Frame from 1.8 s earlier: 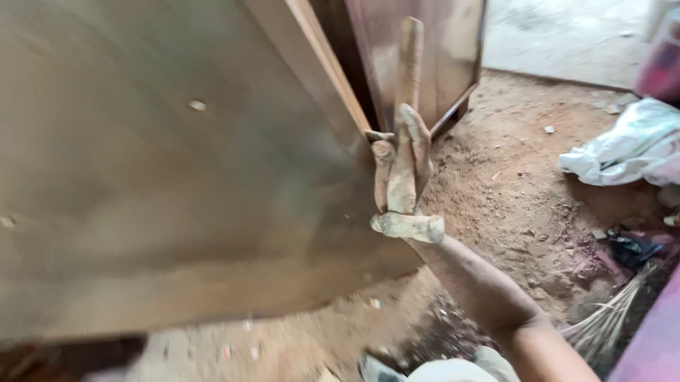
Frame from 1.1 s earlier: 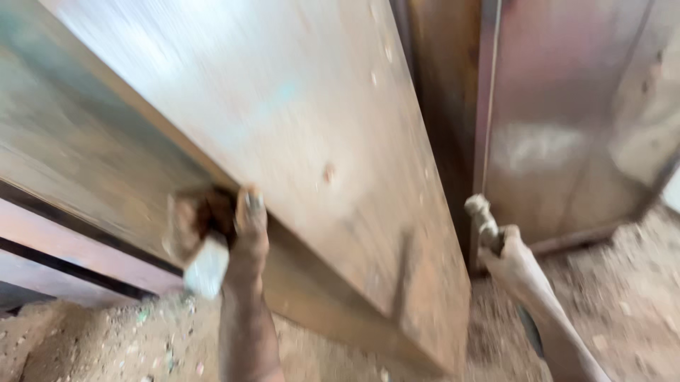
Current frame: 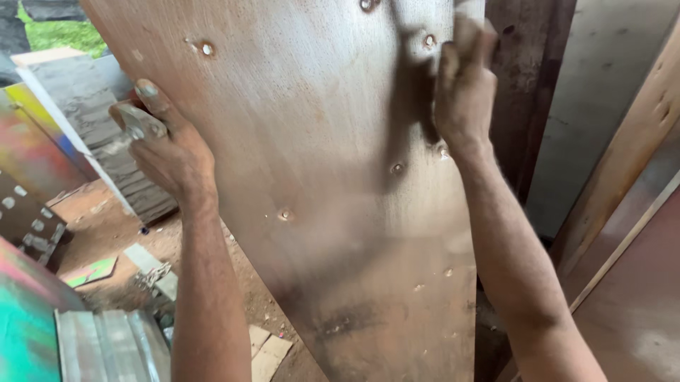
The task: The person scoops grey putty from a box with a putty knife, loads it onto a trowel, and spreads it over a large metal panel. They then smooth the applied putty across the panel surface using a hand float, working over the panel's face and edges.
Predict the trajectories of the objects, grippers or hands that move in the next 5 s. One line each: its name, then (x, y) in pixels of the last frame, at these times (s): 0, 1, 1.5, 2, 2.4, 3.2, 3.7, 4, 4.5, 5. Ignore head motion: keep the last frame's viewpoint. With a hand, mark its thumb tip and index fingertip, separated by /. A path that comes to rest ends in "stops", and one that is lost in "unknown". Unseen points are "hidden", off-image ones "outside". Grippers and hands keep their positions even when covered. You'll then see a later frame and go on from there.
ball-peen hammer with wooden handle: (467, 48) (284, 66) (284, 50) (275, 48) (298, 53) (486, 66) (429, 57) (492, 74) (458, 98) (485, 163)
putty-covered metal scraper: (140, 122) (165, 102) (170, 94) (171, 90) (173, 89) (145, 114) (122, 122) (110, 126) (108, 129) (102, 134)
left hand: (149, 88)/(150, 98) (170, 80)/(198, 109) (179, 74)/(203, 108) (182, 74)/(207, 106) (184, 75)/(211, 107) (151, 87)/(181, 112) (132, 92)/(166, 117) (127, 94)/(157, 110) (126, 99)/(135, 94) (124, 109)/(140, 105)
right hand: (452, 46)/(470, 29) (288, 95)/(300, 55) (280, 77)/(299, 53) (269, 73)/(296, 54) (267, 73)/(295, 38) (447, 100)/(473, 59) (427, 76)/(435, 63) (477, 77)/(480, 67) (463, 104)/(464, 95) (470, 173)/(469, 166)

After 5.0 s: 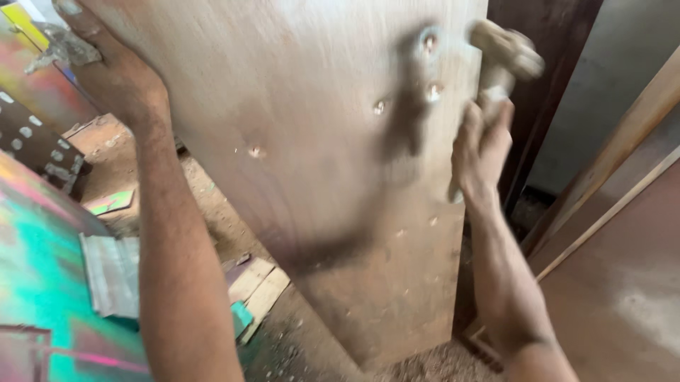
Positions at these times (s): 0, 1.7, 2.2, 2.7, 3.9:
ball-peen hammer with wooden handle: (491, 101) (327, 226) (330, 180) (362, 324) (424, 288)
putty-covered metal scraper: (64, 48) hidden hidden (239, 185) (300, 254)
right hand: (472, 112)/(473, 105) (302, 216)/(305, 193) (321, 203)/(336, 194) (348, 329)/(353, 319) (413, 289)/(419, 275)

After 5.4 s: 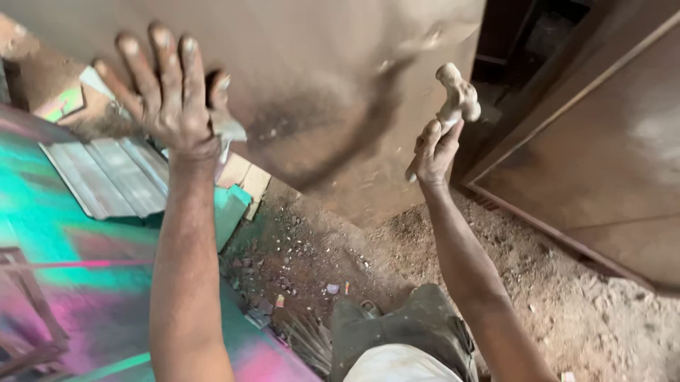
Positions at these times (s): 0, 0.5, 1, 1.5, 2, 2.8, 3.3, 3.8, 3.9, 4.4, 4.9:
ball-peen hammer with wooden handle: (446, 117) (419, 70) (289, 128) (297, 103) (287, 102) (423, 143) (442, 127) (406, 145) (387, 172) (361, 164) (360, 170)
putty-covered metal scraper: (227, 131) (297, 138) (339, 148) (348, 144) (350, 139) (387, 220) (398, 220) stops
left hand: (221, 75)/(190, 35) (297, 125)/(270, 102) (333, 149)/(314, 131) (339, 150)/(322, 131) (340, 145)/(323, 124) (383, 212)/(395, 199) (309, 144)/(283, 131) (301, 156)/(275, 147) (300, 157)/(276, 146) (305, 162)/(284, 150) (309, 158)/(285, 149)
right hand: (431, 119)/(440, 111) (407, 92)/(425, 67) (291, 142)/(292, 115) (280, 112)/(285, 87) (290, 116)/(296, 95) (413, 148)/(417, 141) (432, 129)/(435, 120) (395, 155)/(406, 141) (378, 173)/(389, 159) (355, 173)/(363, 156) (352, 175)/(360, 163)

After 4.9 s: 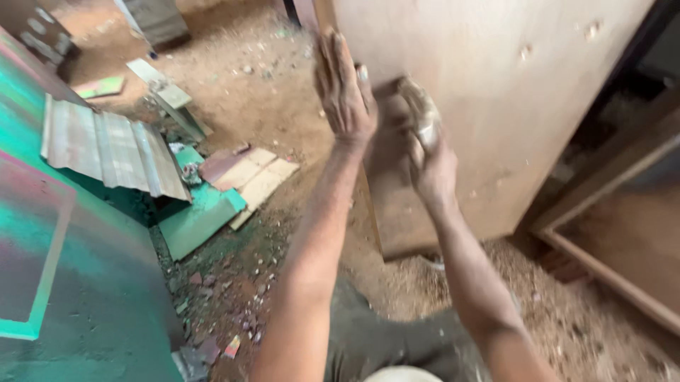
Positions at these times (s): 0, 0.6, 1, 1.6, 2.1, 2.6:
ball-peen hammer with wooden handle: (426, 125) (518, 117) (517, 195) (501, 210) (528, 224) (435, 248)
left hand: (364, 66)/(336, 32) (397, 83)/(336, 38) (376, 93)/(338, 54) (384, 205)/(363, 185) (367, 239)/(348, 213) (361, 247)/(363, 219)
right hand: (414, 128)/(428, 117) (503, 114)/(508, 112) (511, 191)/(513, 189) (505, 216)/(499, 213) (519, 210)/(506, 210) (427, 251)/(431, 245)

